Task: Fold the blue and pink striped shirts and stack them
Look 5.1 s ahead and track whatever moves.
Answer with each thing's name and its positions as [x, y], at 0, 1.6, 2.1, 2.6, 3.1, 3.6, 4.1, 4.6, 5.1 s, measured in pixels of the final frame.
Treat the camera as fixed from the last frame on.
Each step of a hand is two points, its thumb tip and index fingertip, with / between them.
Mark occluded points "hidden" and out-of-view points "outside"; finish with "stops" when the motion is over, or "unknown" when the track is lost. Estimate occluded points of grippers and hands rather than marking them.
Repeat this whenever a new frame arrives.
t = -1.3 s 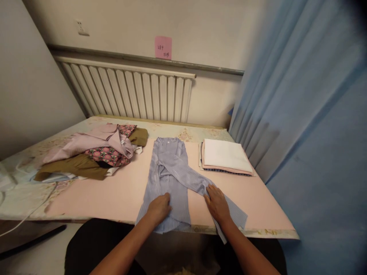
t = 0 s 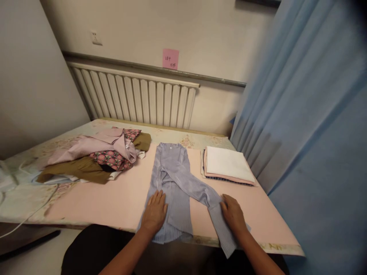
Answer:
blue striped shirt: [172, 188] [167, 193] [168, 192] [168, 190] [166, 178] stops
left hand: [166, 204]/[165, 195] [177, 196]/[177, 190] [167, 197]/[167, 193] [158, 209]/[161, 204] [162, 201]/[167, 188] [160, 177]/[161, 176] [161, 178]/[164, 175] unknown
right hand: [223, 203]/[222, 197] [192, 195]/[190, 193] [201, 210]/[198, 209] [188, 218]/[183, 214] [180, 177]/[178, 174] [176, 150]/[176, 150] [176, 163]/[177, 162] [170, 165]/[167, 164] [167, 157]/[168, 157]

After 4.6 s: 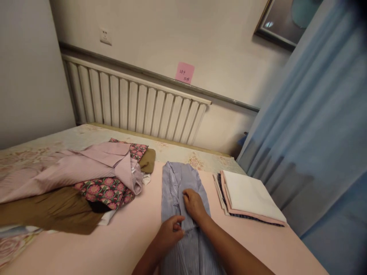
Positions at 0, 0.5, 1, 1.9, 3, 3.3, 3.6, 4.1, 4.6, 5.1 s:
blue striped shirt: [182, 214] [181, 211] [182, 211] [183, 218] [185, 219] [184, 219] [184, 222] [188, 225] [191, 231] [193, 234]
right hand: [187, 196]/[183, 194] [179, 182]/[179, 181] [181, 178]/[179, 178] [181, 215]/[179, 202] [182, 213]/[179, 201] [182, 214]/[180, 201] [183, 216]/[181, 202] [197, 263]/[192, 237] [202, 260]/[199, 235] outside

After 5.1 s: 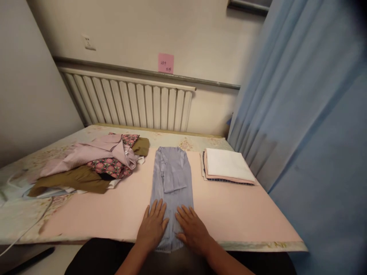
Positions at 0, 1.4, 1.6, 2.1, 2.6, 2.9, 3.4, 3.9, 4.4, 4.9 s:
left hand: [166, 219]/[167, 204] [147, 251]/[152, 230] [155, 254]/[153, 235] [154, 241]/[158, 239] [153, 234]/[152, 240] [151, 232]/[151, 238] [151, 231]/[150, 240] [149, 231]/[149, 235] [149, 230]/[149, 234] [152, 232]/[149, 235]
right hand: [176, 238]/[174, 215] [207, 241]/[195, 223] [206, 242]/[195, 223] [177, 237]/[174, 231] [163, 230]/[163, 236] [163, 227]/[165, 235] [164, 227]/[166, 236] [164, 225]/[164, 233] [164, 225]/[162, 231] [163, 227]/[160, 231]

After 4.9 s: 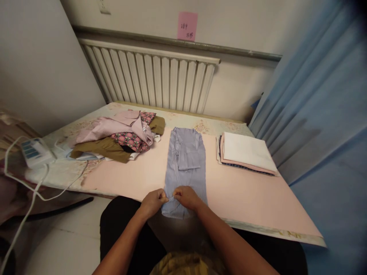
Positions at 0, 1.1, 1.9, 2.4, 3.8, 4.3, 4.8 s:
left hand: [166, 199]/[164, 201] [163, 199]/[164, 202] [164, 199]/[164, 202] [163, 202]/[163, 204] [166, 208]/[166, 209] [165, 206]/[167, 207] [168, 206]/[168, 206]
right hand: [176, 197]/[173, 199] [177, 196]/[174, 199] [177, 195]/[174, 198] [179, 199]/[175, 198] [179, 204]/[175, 204] stops

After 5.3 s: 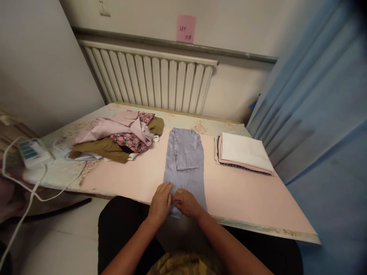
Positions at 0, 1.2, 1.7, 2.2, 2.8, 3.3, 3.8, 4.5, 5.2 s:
left hand: [168, 193]/[173, 185] [178, 184]/[181, 176] stops
right hand: [175, 203]/[172, 204] [190, 187]/[189, 176] [189, 189]/[189, 176] [189, 191]/[189, 179] [190, 191]/[189, 179] [190, 191]/[189, 179] [190, 190]/[189, 179] [190, 191]/[189, 179] [212, 195]/[210, 197]

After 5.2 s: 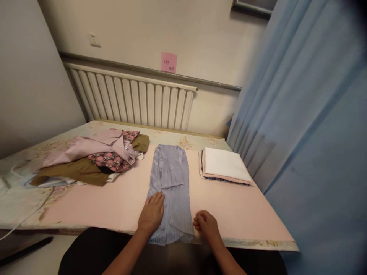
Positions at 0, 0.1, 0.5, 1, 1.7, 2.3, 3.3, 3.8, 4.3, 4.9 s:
blue striped shirt: [170, 189] [170, 189] [170, 189] [169, 190] [169, 190] [168, 191] [169, 208] [169, 187] stops
left hand: [162, 204]/[165, 196] [162, 204]/[165, 195] [162, 204]/[165, 196] [162, 205]/[165, 196] [134, 226]/[148, 212] [132, 231]/[149, 216] [150, 257]/[161, 250] [156, 181]/[159, 183] [162, 190]/[163, 180] [167, 193]/[166, 183]
right hand: [198, 214]/[196, 217] [197, 218]/[196, 222] [194, 218]/[193, 215] [191, 213]/[184, 209] [193, 220]/[182, 213] [193, 222]/[181, 213] [196, 246]/[189, 243] [184, 180]/[184, 184] [186, 185]/[183, 177] [173, 194]/[173, 184]

